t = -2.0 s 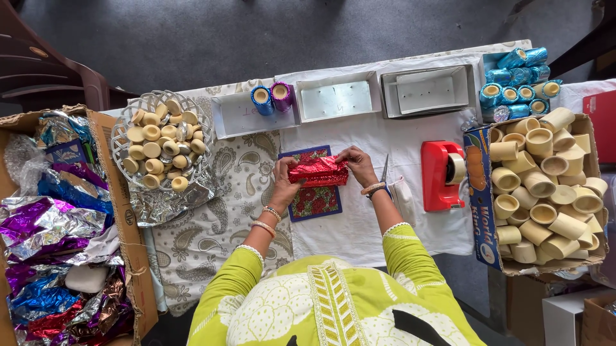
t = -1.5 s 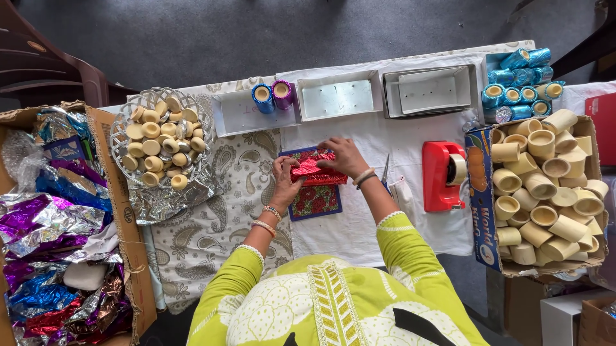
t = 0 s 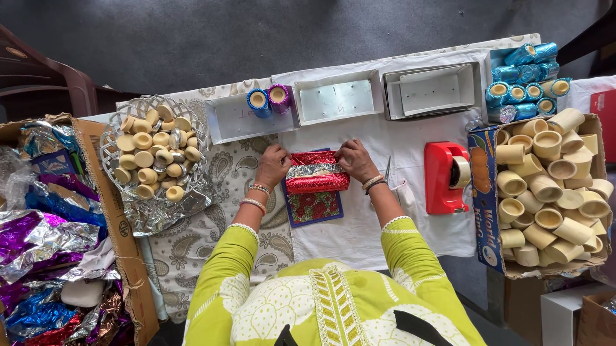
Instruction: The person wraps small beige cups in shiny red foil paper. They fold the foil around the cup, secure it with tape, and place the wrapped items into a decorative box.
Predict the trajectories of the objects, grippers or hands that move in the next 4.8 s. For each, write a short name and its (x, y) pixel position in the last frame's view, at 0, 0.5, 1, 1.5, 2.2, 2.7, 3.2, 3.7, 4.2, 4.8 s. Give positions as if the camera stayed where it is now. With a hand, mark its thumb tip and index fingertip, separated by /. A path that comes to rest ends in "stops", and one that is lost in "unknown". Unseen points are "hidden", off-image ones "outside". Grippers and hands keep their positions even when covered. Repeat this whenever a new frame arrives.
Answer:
left hand: (288, 157)/(288, 156) (290, 160)/(288, 157) (297, 189)/(299, 181) (301, 182)/(302, 173) (300, 182)/(299, 174) (292, 181)/(295, 173) (312, 177)/(311, 165) (315, 195)/(316, 192) (308, 185)/(312, 183) (306, 182)/(311, 179)
right hand: (339, 158)/(338, 155) (333, 159)/(331, 153) (345, 175)/(341, 173) (334, 179)/(337, 170) (345, 184)/(340, 179) (341, 188)/(340, 179) (338, 185)/(339, 177) (338, 183)/(337, 176) (339, 182)/(333, 173) (339, 186)/(335, 181)

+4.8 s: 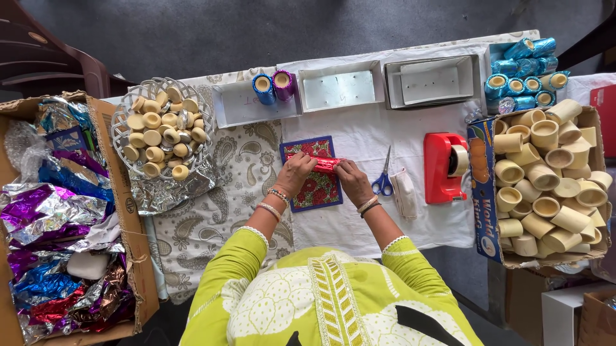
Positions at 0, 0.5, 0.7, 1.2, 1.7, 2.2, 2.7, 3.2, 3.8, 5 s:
left hand: (306, 167)/(311, 164) (303, 164)/(311, 159) (302, 164)/(311, 159) (304, 165)/(309, 163) (304, 166)/(307, 165) (303, 168)/(308, 160) (290, 169)/(295, 160) (295, 156)/(287, 148) (298, 160)/(287, 148) (309, 173)/(316, 159)
right hand: (339, 172)/(335, 167) (331, 171)/(333, 163) (329, 169)/(329, 160) (332, 168)/(331, 164) (338, 173)/(328, 160) (330, 175)/(324, 162) (327, 175)/(317, 161) (327, 174)/(317, 160) (326, 173)/(318, 160) (329, 175)/(321, 164)

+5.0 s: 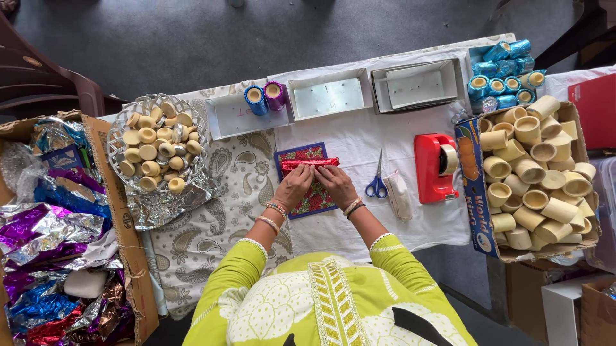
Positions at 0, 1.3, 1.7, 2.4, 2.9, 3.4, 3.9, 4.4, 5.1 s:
right hand: (325, 180)/(317, 169) (334, 169)/(337, 154) (336, 168)/(333, 164) (334, 172)/(329, 165) (334, 180)/(332, 165) (456, 197)/(457, 192) (455, 191)/(457, 189) (461, 196)/(467, 194) (450, 200)/(448, 201)

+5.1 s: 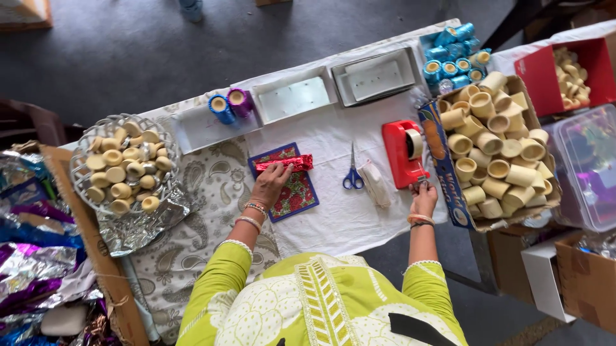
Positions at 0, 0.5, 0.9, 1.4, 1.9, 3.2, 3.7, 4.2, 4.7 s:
left hand: (279, 176)/(290, 164) (278, 175)/(287, 164) (279, 177)/(286, 165) (279, 177)/(286, 165) (279, 178)/(286, 166) (264, 170)/(254, 170) (266, 170)/(265, 170) (275, 174)/(269, 172) (289, 172)/(288, 169)
right hand: (424, 179)/(422, 180) (363, 178)/(362, 178) (299, 164)/(299, 163) (296, 163)/(297, 162) (302, 172)/(306, 162) (287, 172)/(280, 165) (287, 173)/(279, 166) (289, 173)/(282, 162) (295, 174)/(299, 157)

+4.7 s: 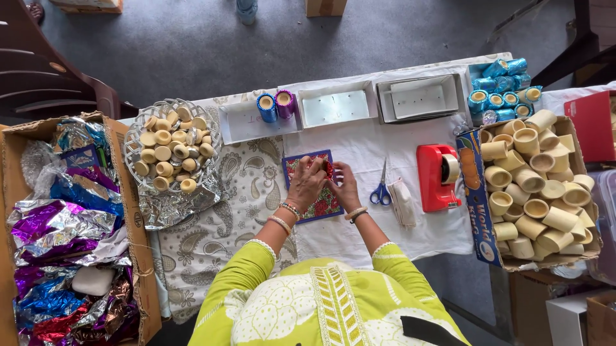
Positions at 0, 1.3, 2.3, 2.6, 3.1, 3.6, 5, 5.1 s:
left hand: (323, 179)/(322, 175) (317, 186)/(321, 177) (325, 165)/(324, 162) (325, 168)/(324, 164) (319, 180)/(321, 169) stops
right hand: (327, 182)/(333, 165) (332, 184)/(327, 176) (333, 181)/(328, 175) (332, 181)/(326, 176) (331, 179)/(326, 174) (327, 178)/(323, 173) (323, 166)/(326, 165) (324, 166)/(326, 165)

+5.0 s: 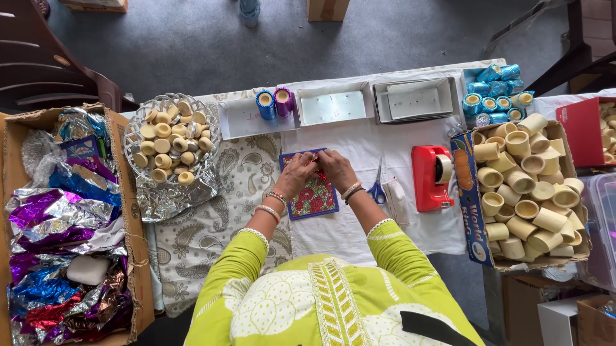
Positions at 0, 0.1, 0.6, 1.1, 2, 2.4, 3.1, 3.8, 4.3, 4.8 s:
left hand: (316, 176)/(315, 169) (315, 176)/(315, 167) (315, 161)/(316, 160) (317, 162)/(314, 159) (315, 174)/(322, 162) stops
right hand: (320, 162)/(323, 161) (320, 162)/(323, 161) (320, 161)/(323, 158) (329, 178)/(327, 173) (328, 174)/(326, 165) (426, 200)/(426, 197) (442, 213)/(439, 213) (326, 170)/(326, 165) (325, 171)/(322, 164) (323, 174)/(322, 169)

